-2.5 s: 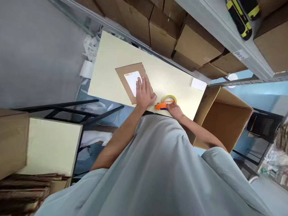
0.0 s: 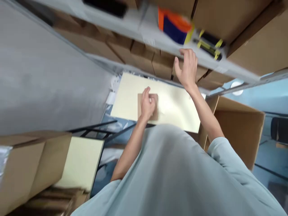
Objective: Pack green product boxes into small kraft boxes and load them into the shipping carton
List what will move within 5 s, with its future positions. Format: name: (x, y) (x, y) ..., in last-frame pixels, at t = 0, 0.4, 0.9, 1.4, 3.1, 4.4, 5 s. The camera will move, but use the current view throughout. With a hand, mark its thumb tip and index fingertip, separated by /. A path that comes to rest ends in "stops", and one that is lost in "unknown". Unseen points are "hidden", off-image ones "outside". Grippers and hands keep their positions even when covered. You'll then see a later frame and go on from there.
small taped kraft box: (148, 107) (148, 107) (148, 108) (147, 107) (147, 107) (159, 110) (169, 107)
left hand: (152, 98)/(151, 88) (154, 114)/(152, 108) (159, 114)/(155, 108) (158, 114)/(155, 107) (141, 107)/(142, 108) (150, 108)/(149, 106) (158, 115)/(156, 112)
right hand: (177, 63)/(176, 56) (163, 120)/(167, 113) (163, 114)/(164, 113) (164, 109)/(163, 109) (153, 108)/(155, 103) (170, 109)/(174, 104) (180, 118)/(181, 110)

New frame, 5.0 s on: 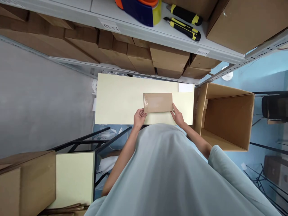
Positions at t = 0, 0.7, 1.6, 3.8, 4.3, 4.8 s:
white shipping label: (186, 88) (186, 88) (186, 88) (172, 87) stops
left hand: (147, 113)/(145, 109) (147, 107)/(142, 97) (143, 100)/(140, 97) unknown
right hand: (171, 112)/(171, 103) (166, 108)/(171, 91) (168, 99)/(169, 100) (180, 91)/(178, 84) stops

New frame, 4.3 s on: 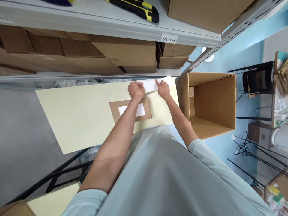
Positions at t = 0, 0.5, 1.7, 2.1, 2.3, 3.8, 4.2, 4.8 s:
white shipping label: (150, 86) (149, 86) (107, 169) (103, 185) (105, 184) (6, 178) outside (112, 138)
label backing paper: hidden hidden (131, 124) (130, 129) (129, 132) outside hidden hidden
left hand: (143, 82)/(141, 86) (146, 80)/(144, 83) (123, 147)/(132, 140) (127, 157)/(127, 154) (125, 159)/(126, 156) outside unknown
right hand: (161, 87)/(156, 80) (162, 88)/(157, 79) (132, 133)/(149, 127) (133, 137)/(150, 132) (131, 136)/(145, 130) (85, 146)/(96, 146) (84, 147)/(96, 147) (130, 137)/(132, 140)

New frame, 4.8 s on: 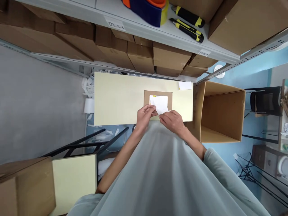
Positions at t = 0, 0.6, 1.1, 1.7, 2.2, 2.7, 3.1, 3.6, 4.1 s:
white shipping label: (160, 105) (164, 107) (182, 89) (160, 112) (158, 101) stops
left hand: (157, 106)/(154, 108) (161, 110)/(157, 111) (158, 110)/(157, 110) (158, 114)/(157, 115) (156, 104)/(157, 108) stops
right hand: (160, 116)/(160, 119) (169, 108)/(170, 109) (184, 100)/(181, 103) (168, 109)/(169, 111) (161, 96)/(163, 97) stops

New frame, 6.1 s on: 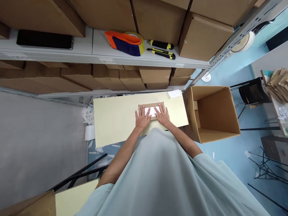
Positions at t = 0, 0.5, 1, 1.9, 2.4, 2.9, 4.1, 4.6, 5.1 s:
small taped kraft box: (152, 112) (153, 113) (159, 120) (215, 123) (215, 122) (199, 112) (181, 103) (193, 99) hidden
white shipping label: (152, 112) (154, 110) (155, 122) (210, 125) (210, 122) hidden (184, 105) hidden hidden
left hand: (150, 115)/(149, 109) (146, 121)/(138, 116) (149, 119)/(150, 118) (214, 120)/(212, 117) (209, 118)/(209, 116) (197, 111)/(196, 107) (181, 108)/(180, 106) (200, 114)/(201, 113) (187, 134)/(187, 128)
right hand: (156, 114)/(155, 107) (166, 116)/(166, 114) (170, 123)/(170, 125) (216, 133)/(212, 132) (214, 131)/(212, 131) (199, 119)/(199, 120) (180, 109)/(179, 110) (201, 112)/(198, 113) (208, 135)/(203, 131)

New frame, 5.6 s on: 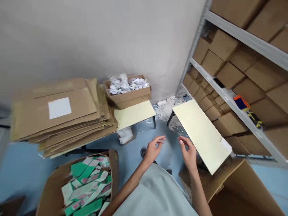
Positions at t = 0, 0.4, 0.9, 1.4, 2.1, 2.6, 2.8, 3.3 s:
green and white product box: hidden (82, 191) (82, 191) (82, 191) (82, 191) (85, 194) (84, 196) (45, 203)
left hand: (161, 143)/(165, 137) (96, 129)/(98, 120) (83, 141)/(79, 136) (51, 193)/(47, 192) outside (72, 199)/(72, 203) (72, 201)/(70, 204) outside
right hand: (180, 140)/(177, 138) (114, 116)/(115, 116) (80, 122)/(80, 125) (33, 185)/(42, 185) (65, 206)/(72, 202) (93, 192)/(94, 192) (92, 193)/(94, 193) (62, 190)/(69, 190)

